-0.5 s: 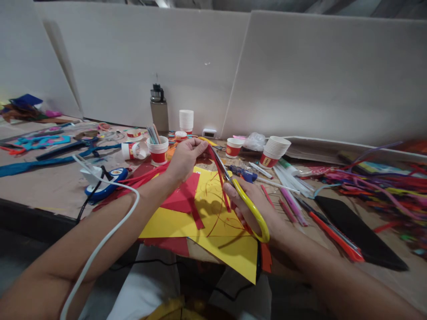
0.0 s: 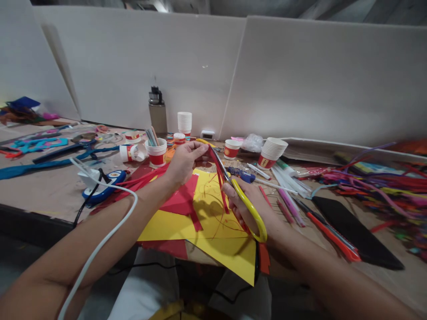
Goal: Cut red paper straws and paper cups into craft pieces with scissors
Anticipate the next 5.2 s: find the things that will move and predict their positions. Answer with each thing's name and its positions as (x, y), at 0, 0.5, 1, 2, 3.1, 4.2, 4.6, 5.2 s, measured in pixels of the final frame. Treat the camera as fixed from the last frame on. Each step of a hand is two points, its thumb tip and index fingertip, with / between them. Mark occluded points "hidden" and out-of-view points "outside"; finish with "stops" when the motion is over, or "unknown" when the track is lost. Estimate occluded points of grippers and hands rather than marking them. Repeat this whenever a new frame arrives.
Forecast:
scissors with yellow and red handles: (236, 191) (236, 190) (236, 189) (227, 197) (214, 215) stops
long red paper strip: (215, 164) (215, 164) (215, 162) (202, 155) (197, 166) (198, 160) (200, 162) (203, 168)
narrow red paper offcut: (225, 196) (225, 196) (225, 196) (233, 180) (219, 192) (270, 209) (279, 218) (287, 244)
left hand: (210, 146)/(207, 150) (210, 147)/(209, 150) (210, 147)/(209, 151) (183, 139)/(182, 140) (192, 143)/(190, 144) (187, 139)/(185, 136) (187, 140)/(188, 138) (196, 143)/(195, 144)

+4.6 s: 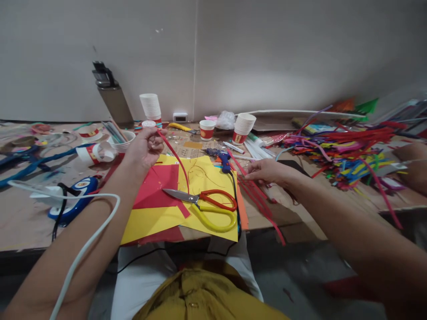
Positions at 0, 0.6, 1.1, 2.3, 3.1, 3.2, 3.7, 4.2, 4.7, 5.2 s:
long red paper strip: (176, 156) (179, 163) (175, 152) (180, 138) (163, 146) (154, 147) (114, 170) (90, 182) hidden hidden
narrow red paper offcut: (252, 186) (258, 206) (258, 206) (258, 206) (258, 206) (258, 206) (258, 206) (258, 206) hidden hidden
left hand: (158, 131)/(158, 128) (169, 133)/(168, 134) (170, 126)/(172, 137) (190, 149)/(193, 157) (215, 208)/(206, 219) (219, 213)/(210, 223) (220, 222)/(217, 227) (157, 118)/(161, 137) (139, 119)/(142, 129) (145, 119)/(147, 131)
right hand: (241, 179)/(248, 178) (197, 164)/(198, 165) (178, 157)/(182, 162) (184, 145)/(190, 151) (192, 123)/(196, 127) (187, 125)/(191, 129) (138, 158)/(142, 161) (174, 160)/(175, 161) (158, 186)/(163, 176) (152, 174)/(157, 169)

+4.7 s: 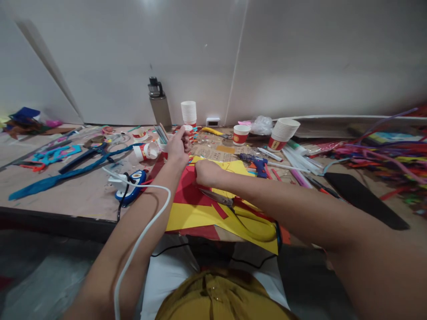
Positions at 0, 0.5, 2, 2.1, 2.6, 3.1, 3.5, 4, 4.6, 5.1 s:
short red paper strip: (217, 206) (215, 204) (231, 137) (236, 135) (233, 157) (232, 160) (238, 157) (234, 163) (237, 156) (236, 161)
left hand: (185, 125)/(187, 134) (190, 125)/(191, 135) (227, 142)/(228, 150) (226, 145)/(228, 153) (230, 157)/(230, 164) (231, 154)/(230, 160) (231, 158)/(226, 163) (228, 156)/(230, 165) (226, 157)/(227, 163) (228, 160)/(229, 160)
right hand: (195, 185)/(198, 177) (189, 174)/(192, 170) (234, 135)/(235, 113) (235, 143)/(234, 114) (232, 156)/(228, 157) (235, 154)/(229, 155) (234, 156)/(229, 152) (233, 160)/(229, 158) (237, 151)/(235, 150) (238, 154)/(237, 156)

